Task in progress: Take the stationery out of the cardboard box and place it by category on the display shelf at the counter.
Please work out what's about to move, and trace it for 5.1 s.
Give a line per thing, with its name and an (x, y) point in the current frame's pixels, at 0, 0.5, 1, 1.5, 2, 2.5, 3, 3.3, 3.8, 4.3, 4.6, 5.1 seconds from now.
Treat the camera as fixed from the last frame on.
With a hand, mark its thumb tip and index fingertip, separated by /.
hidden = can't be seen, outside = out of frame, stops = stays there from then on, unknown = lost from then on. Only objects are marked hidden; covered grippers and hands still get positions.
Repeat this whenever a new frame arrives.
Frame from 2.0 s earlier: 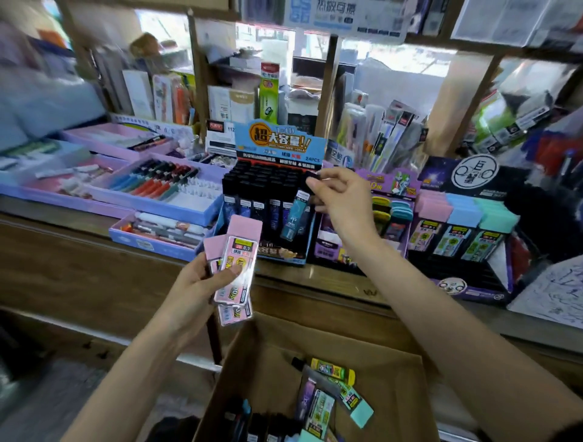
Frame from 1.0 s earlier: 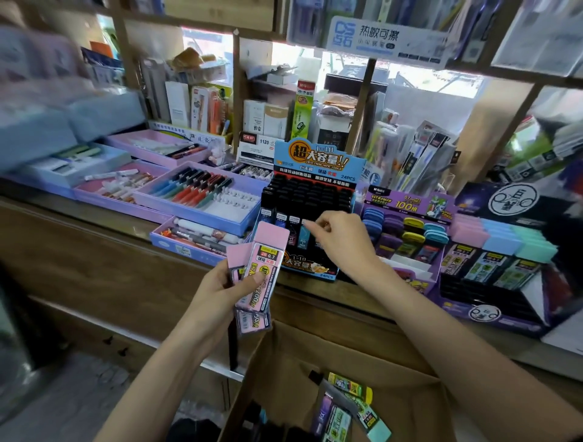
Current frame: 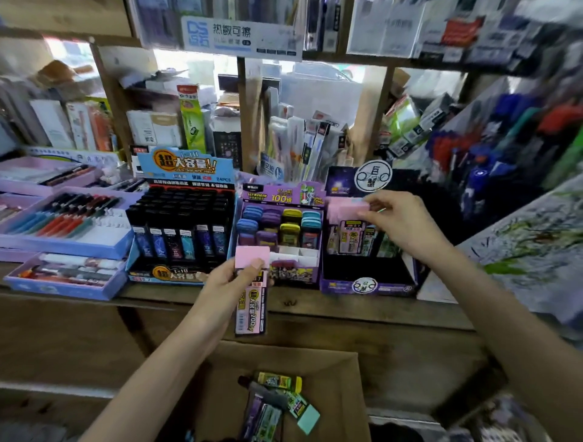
pink lead refill case: (352, 228) (341, 237) (350, 226) (350, 226) (350, 226) hidden hidden hidden hidden hidden hidden hidden
pink lead refill case: (251, 290) (262, 291) (301, 281) (331, 263) (351, 238) (339, 245) (341, 240) stops
left hand: (259, 261)/(269, 262) (269, 265)/(277, 265) (308, 254)/(311, 245) (337, 237)/(341, 231) (295, 271)/(294, 258) (293, 270)/(293, 256) (270, 354)/(274, 336) outside/(242, 441) outside outside outside (234, 433)/(235, 422)
right hand: (357, 213)/(358, 206) (343, 224)/(346, 216) (334, 237)/(329, 245) (340, 239)/(335, 236) (359, 229)/(356, 223) (352, 232)/(349, 232) (342, 307)/(339, 301) outside/(306, 437) outside outside outside outside

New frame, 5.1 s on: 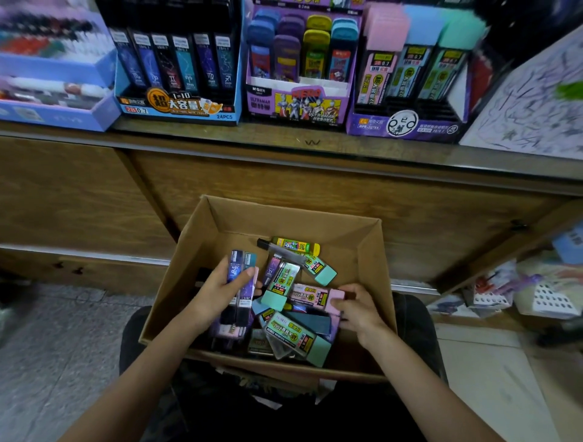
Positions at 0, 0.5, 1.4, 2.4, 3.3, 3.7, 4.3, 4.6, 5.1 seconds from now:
pink lead refill case: (317, 298) (324, 259) (260, 190) (116, 114) (203, 113) (332, 77) (391, 49) (388, 50) (380, 64)
pink lead refill case: (241, 308) (264, 288) (245, 246) (129, 180) (197, 174) (262, 159) (280, 151) stops
pink-purple lead tube with black cap: (333, 326) (355, 271) (314, 218) (208, 52) (205, 65) stops
purple lead tube with teal end: (246, 287) (270, 271) (251, 173) hidden hidden (267, 129) (290, 122) stops
blue lead tube with black cap: (233, 284) (256, 262) (235, 201) (93, 129) (174, 121) (244, 120) (268, 115) stops
left hand: (253, 270)/(253, 263) (278, 246)/(278, 236) (268, 185)/(269, 181) (121, 104)/(135, 116) (202, 92)/(213, 101) (269, 88)/(279, 99) (296, 77)/(301, 90) (297, 75)/(301, 91) (297, 72)/(301, 85)
right hand: (333, 303)/(335, 291) (341, 243)/(337, 228) (302, 153)/(280, 175) outside (214, 80)/(211, 84) (347, 42)/(341, 46) (394, 33)/(398, 19) (389, 33)/(395, 23) (381, 44)/(390, 44)

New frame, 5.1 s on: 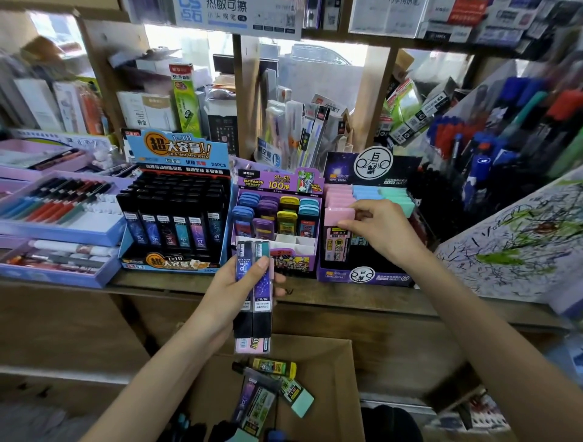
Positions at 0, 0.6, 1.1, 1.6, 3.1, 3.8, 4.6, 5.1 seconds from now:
pink lead refill case: (253, 321) (265, 322) (252, 342) (198, 307) (120, 317) (153, 346) (151, 284) (118, 280)
purple lead tube with teal end: (262, 290) (273, 289) (272, 299) (243, 279) (213, 231) stops
blue lead tube with black cap: (244, 287) (254, 286) (251, 291) (179, 280) (104, 292) (158, 306) (180, 284) (145, 285)
left hand: (267, 260)/(272, 259) (277, 259)/(285, 258) (281, 275)/(287, 264) (210, 255)/(210, 254) (128, 261)/(137, 263) (194, 299)/(170, 277) (135, 258)/(145, 254) (123, 271)/(137, 259)
right hand: (336, 222)/(344, 219) (345, 221)/(364, 224) (274, 247)/(275, 257) (266, 288)/(265, 270) (213, 213)/(211, 202) (157, 286)/(169, 293) (187, 294)/(188, 274) (142, 279)/(149, 269)

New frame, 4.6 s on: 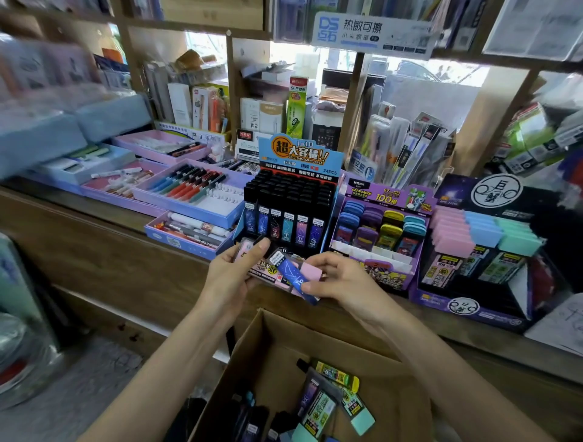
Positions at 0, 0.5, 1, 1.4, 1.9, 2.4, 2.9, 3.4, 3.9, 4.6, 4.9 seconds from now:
pink lead refill case: (271, 268) (247, 259) (239, 270) (217, 273) (214, 280) (223, 261) (352, 257) (462, 264) (450, 269) stops
blue lead tube with black cap: (291, 273) (264, 268) (256, 275) (263, 209) (249, 219) stops
left hand: (266, 243)/(267, 241) (254, 252)/(260, 244) (233, 252)/(245, 251) (209, 252)/(216, 253) (204, 258)/(211, 259) (211, 245)/(220, 241) (342, 261)/(338, 253) (368, 276)/(362, 247) (358, 281)/(360, 250) (351, 340)/(354, 323) (285, 420)/(285, 405)
right hand: (298, 284)/(300, 266) (267, 262)/(270, 255) (254, 246)/(256, 243) (271, 193)/(276, 189) (252, 204)/(255, 200) (247, 241)/(248, 252) (390, 255)/(385, 251) (484, 245)/(480, 233) (469, 252)/(464, 239) (462, 291)/(459, 269) (378, 420)/(373, 410)

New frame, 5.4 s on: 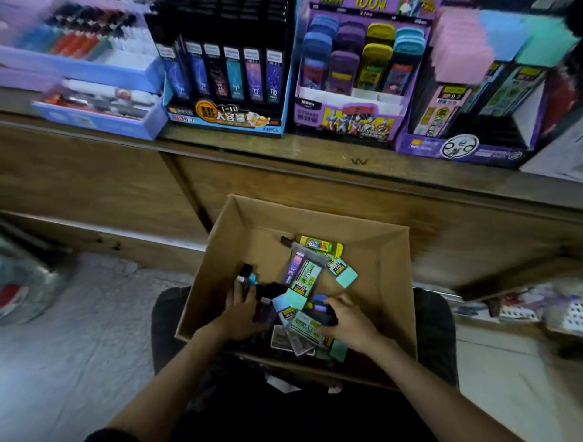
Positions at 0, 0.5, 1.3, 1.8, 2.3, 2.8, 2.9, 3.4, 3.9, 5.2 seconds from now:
mint green lead refill case: (317, 334) (319, 335) (316, 339) (332, 320) (327, 279) (314, 270) (312, 267) (294, 218) (243, 152) (255, 133)
light blue cartoon lead case: (321, 316) (323, 315) (325, 326) (326, 310) (328, 291) (331, 268) (328, 263) (364, 213) (302, 126) (402, 64)
violet lead tube with black cap: hidden hidden hidden (264, 286) (283, 270) (294, 244) (293, 236) (271, 194) (218, 142) (228, 106)
bunch of dark lead tubes: hidden hidden hidden (253, 284) (273, 295) (284, 278) (282, 277) (263, 235) (215, 180) (225, 162)
left hand: (269, 321)/(246, 281) (267, 316)/(231, 275) (265, 312)/(249, 276) (265, 304)/(246, 285) (293, 270)/(291, 271) (316, 262)/(311, 254) (309, 259)/(309, 253) (287, 210)/(289, 205) (236, 147)/(239, 140) (252, 126)/(254, 119)
right hand: (311, 327)/(321, 299) (316, 331)/(327, 317) (315, 344)/(321, 331) (331, 326)/(334, 327) (320, 287)/(316, 276) (308, 274)/(312, 261) (320, 262)/(317, 259) (364, 206)/(358, 209) (296, 110)/(294, 98) (405, 55)/(427, 28)

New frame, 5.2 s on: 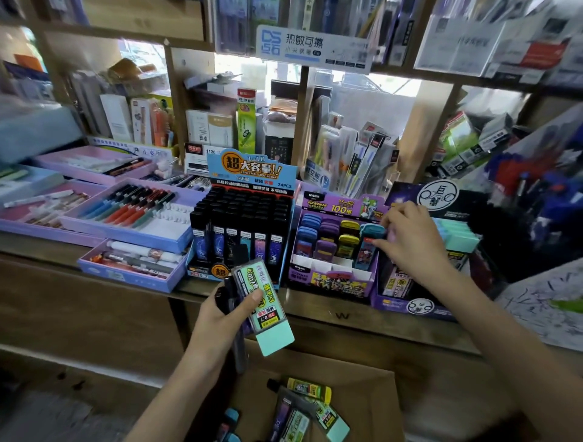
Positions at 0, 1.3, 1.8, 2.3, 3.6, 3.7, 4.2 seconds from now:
mint green lead refill case: (262, 306) (367, 279) (473, 252) (461, 264) stops
violet lead tube with black cap: (241, 278) (294, 292) (348, 294) (359, 295) (280, 258) (260, 242) (211, 238)
bunch of dark lead tubes: (233, 324) (277, 325) (330, 325) (342, 325) (230, 320) (199, 323) (152, 341)
left hand: (259, 297)/(259, 284) (298, 287)/(310, 300) (355, 290)/(358, 303) (366, 291)/(371, 309) (250, 284)/(259, 281) (218, 283)/(229, 290) (166, 310)/(173, 311)
right hand: (370, 240)/(382, 225) (382, 277)/(376, 272) (468, 247)/(474, 245) (456, 260)/(462, 243) (298, 225)/(297, 230) (277, 212)/(275, 216) (216, 214)/(216, 209)

